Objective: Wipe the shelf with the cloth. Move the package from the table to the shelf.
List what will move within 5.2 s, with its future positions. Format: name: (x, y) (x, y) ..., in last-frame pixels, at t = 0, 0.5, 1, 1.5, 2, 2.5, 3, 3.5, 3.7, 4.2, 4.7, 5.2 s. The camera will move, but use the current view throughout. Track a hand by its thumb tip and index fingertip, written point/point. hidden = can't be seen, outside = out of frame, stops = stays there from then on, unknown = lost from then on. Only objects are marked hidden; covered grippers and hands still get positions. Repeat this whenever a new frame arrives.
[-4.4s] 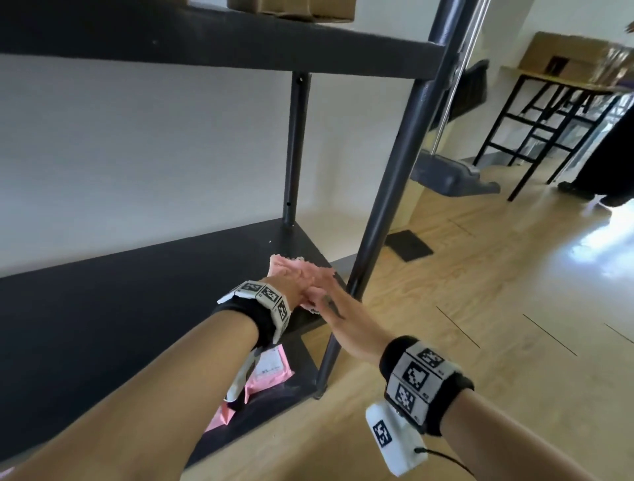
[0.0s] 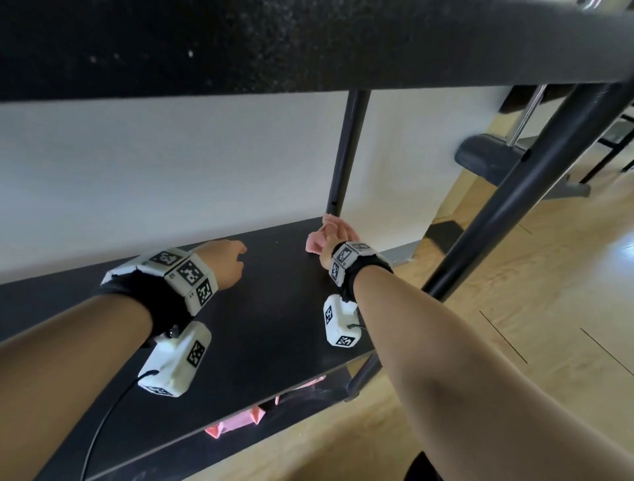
pink cloth: hidden hidden (327, 251) (347, 316) (279, 376) (277, 401) (206, 403) (358, 354) (368, 372) (362, 385) stops
left hand: (241, 255)/(241, 241) (191, 272)/(196, 252) (205, 273)/(208, 255) (199, 335)/(198, 313) (176, 370)/(173, 351) (137, 414)/(141, 388) (72, 428)/(86, 396) (172, 413)/(184, 378) (148, 431)/(159, 395) outside unknown

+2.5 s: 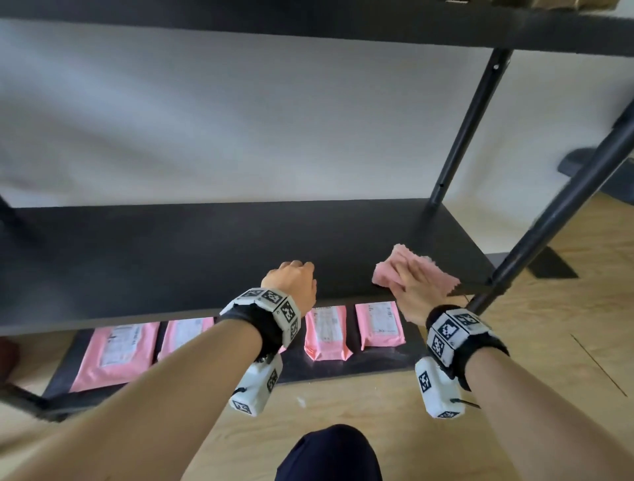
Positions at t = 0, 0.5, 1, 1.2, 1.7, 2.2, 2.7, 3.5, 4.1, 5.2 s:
pink cloth: (414, 272) (373, 260) (455, 266) (455, 269) (467, 278) stops
left hand: (313, 275)/(309, 268) (278, 272)/(279, 263) (333, 280)/(335, 268) (328, 276)/(327, 266) (294, 304)/(291, 298) outside/(31, 319) unknown
right hand: (393, 281)/(385, 268) (358, 270)/(349, 249) (453, 281)/(440, 264) (438, 276)/(438, 267) (378, 274)/(378, 256) (220, 308)/(240, 288) unknown

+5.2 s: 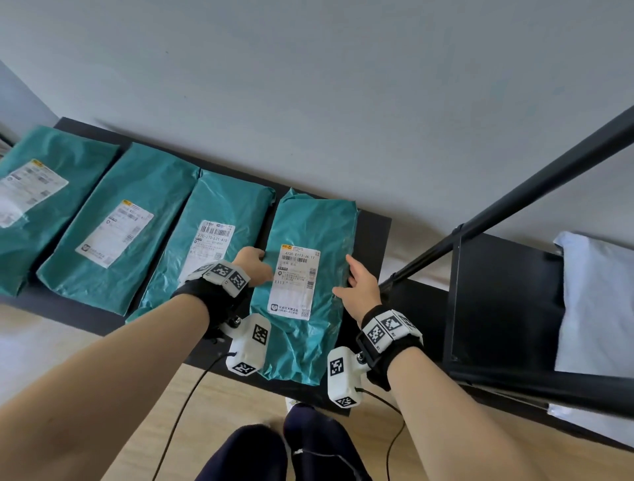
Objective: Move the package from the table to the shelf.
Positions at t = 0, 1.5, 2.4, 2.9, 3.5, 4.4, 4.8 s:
teal mailer package: (305, 285) outside outside outside outside outside outside
left hand: (268, 275)/(262, 260) outside outside outside (627, 421)/(614, 403) (613, 424)/(604, 411) outside
right hand: (335, 292)/(348, 259) outside outside outside outside outside outside

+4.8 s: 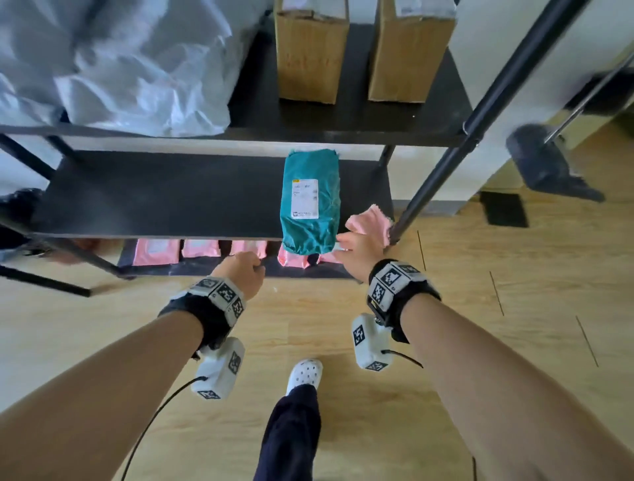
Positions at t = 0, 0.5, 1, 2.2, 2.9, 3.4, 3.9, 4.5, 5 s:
left hand: (259, 263)/(257, 266) outside outside outside outside outside outside outside outside
right hand: (338, 253)/(333, 256) (126, 374)/(142, 342) outside outside outside outside outside outside outside/(47, 330)

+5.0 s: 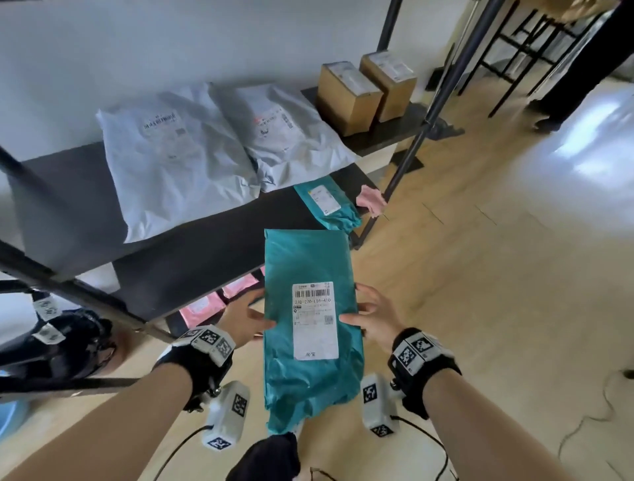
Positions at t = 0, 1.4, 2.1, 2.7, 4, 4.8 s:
teal mailer package: (311, 325) (295, 228) (278, 221) stops
left hand: (272, 326)/(267, 292) (277, 235)/(269, 225) (258, 229)/(252, 224) (273, 250)/(271, 246) outside outside
right hand: (338, 321)/(350, 287) (311, 224)/(311, 213) (293, 215)/(293, 205) (312, 227)/(309, 221) outside outside

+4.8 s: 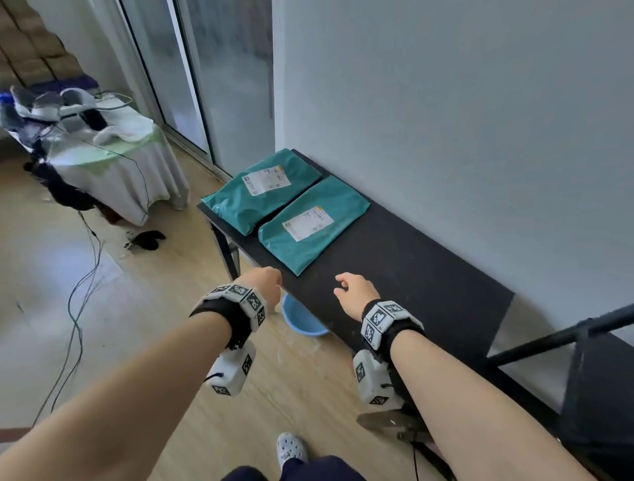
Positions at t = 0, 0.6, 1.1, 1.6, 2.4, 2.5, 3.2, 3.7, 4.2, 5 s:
teal mailer package: (313, 223) (313, 223) (311, 227) (306, 231) (357, 320) (369, 371) outside outside outside outside
left hand: (273, 283)/(278, 281) (287, 203)/(289, 204) (295, 205)/(293, 209) (289, 213)/(288, 217) (338, 295)/(347, 290) (344, 339)/(358, 334) outside outside outside outside/(559, 477)
right hand: (336, 289)/(336, 277) (326, 233)/(337, 230) (329, 234)/(346, 236) (323, 243)/(332, 236) (369, 365)/(405, 341) (381, 422)/(426, 395) outside outside outside outside

